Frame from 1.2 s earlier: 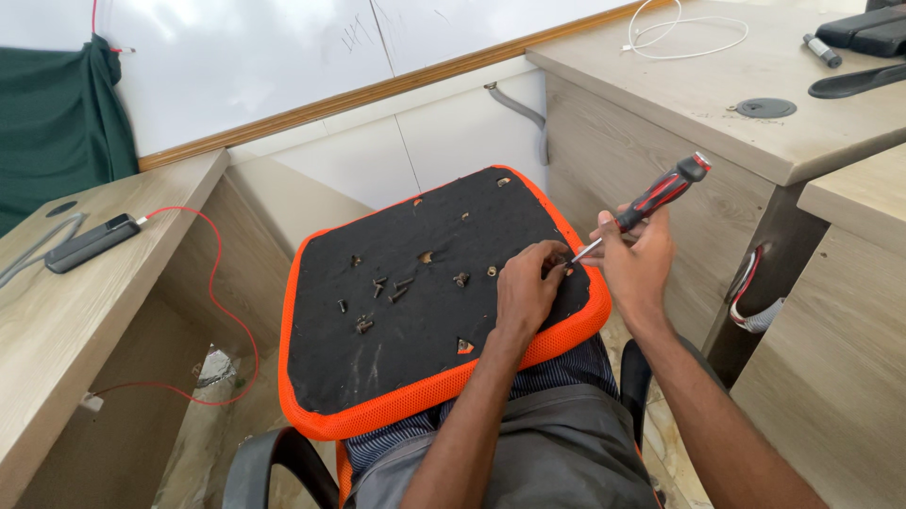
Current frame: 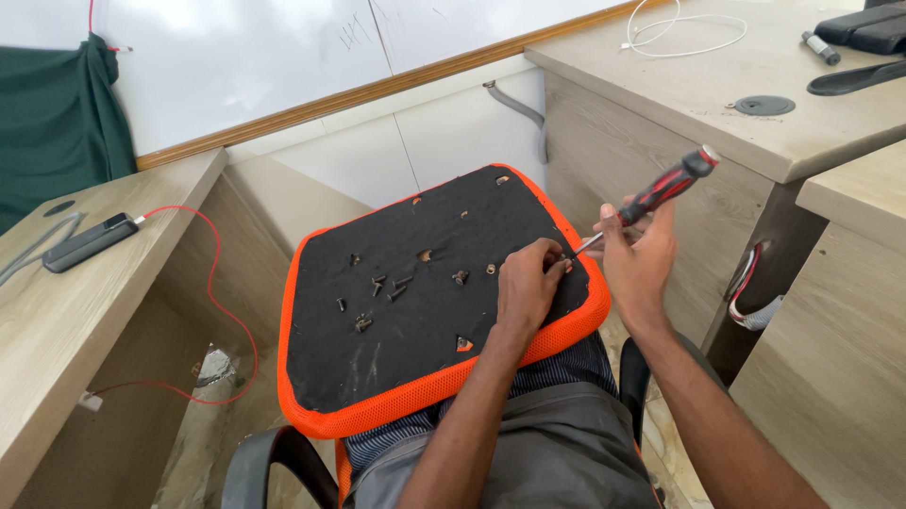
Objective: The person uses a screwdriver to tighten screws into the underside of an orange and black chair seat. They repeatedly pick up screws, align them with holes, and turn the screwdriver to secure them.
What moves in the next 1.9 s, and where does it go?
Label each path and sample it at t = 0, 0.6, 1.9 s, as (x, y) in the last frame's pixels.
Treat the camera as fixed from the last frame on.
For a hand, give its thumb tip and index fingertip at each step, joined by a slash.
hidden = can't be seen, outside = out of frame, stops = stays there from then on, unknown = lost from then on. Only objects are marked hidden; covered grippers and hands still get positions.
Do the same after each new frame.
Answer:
red and black screwdriver: (653, 198) (637, 195) (592, 187)
right hand: (606, 207)/(631, 195) (588, 214)/(614, 202) (567, 225)/(583, 211)

